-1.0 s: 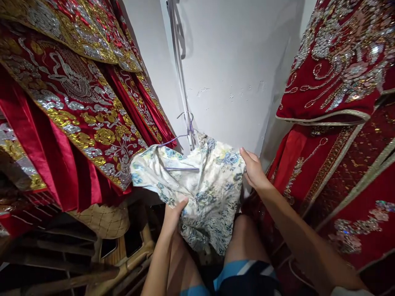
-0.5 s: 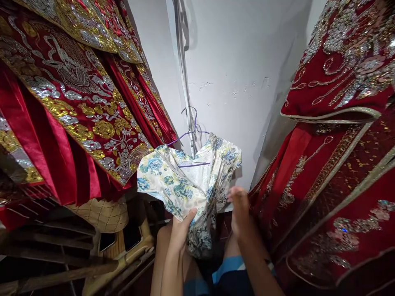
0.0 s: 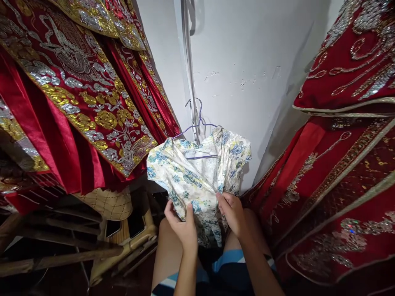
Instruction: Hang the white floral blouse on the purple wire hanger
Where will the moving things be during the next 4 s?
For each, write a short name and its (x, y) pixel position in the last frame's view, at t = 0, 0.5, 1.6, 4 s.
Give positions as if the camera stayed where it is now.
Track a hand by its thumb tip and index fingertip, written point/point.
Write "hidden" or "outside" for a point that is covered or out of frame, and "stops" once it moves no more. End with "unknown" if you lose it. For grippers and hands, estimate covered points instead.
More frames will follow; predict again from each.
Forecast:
white floral blouse: (199, 183) (199, 183) (197, 178) (212, 182)
left hand: (187, 203)/(173, 199) (183, 208)/(186, 207) (211, 197)/(213, 197) unknown
right hand: (216, 193)/(223, 209) (216, 194)/(220, 210) (210, 192)/(210, 204) (222, 196)/(223, 208)

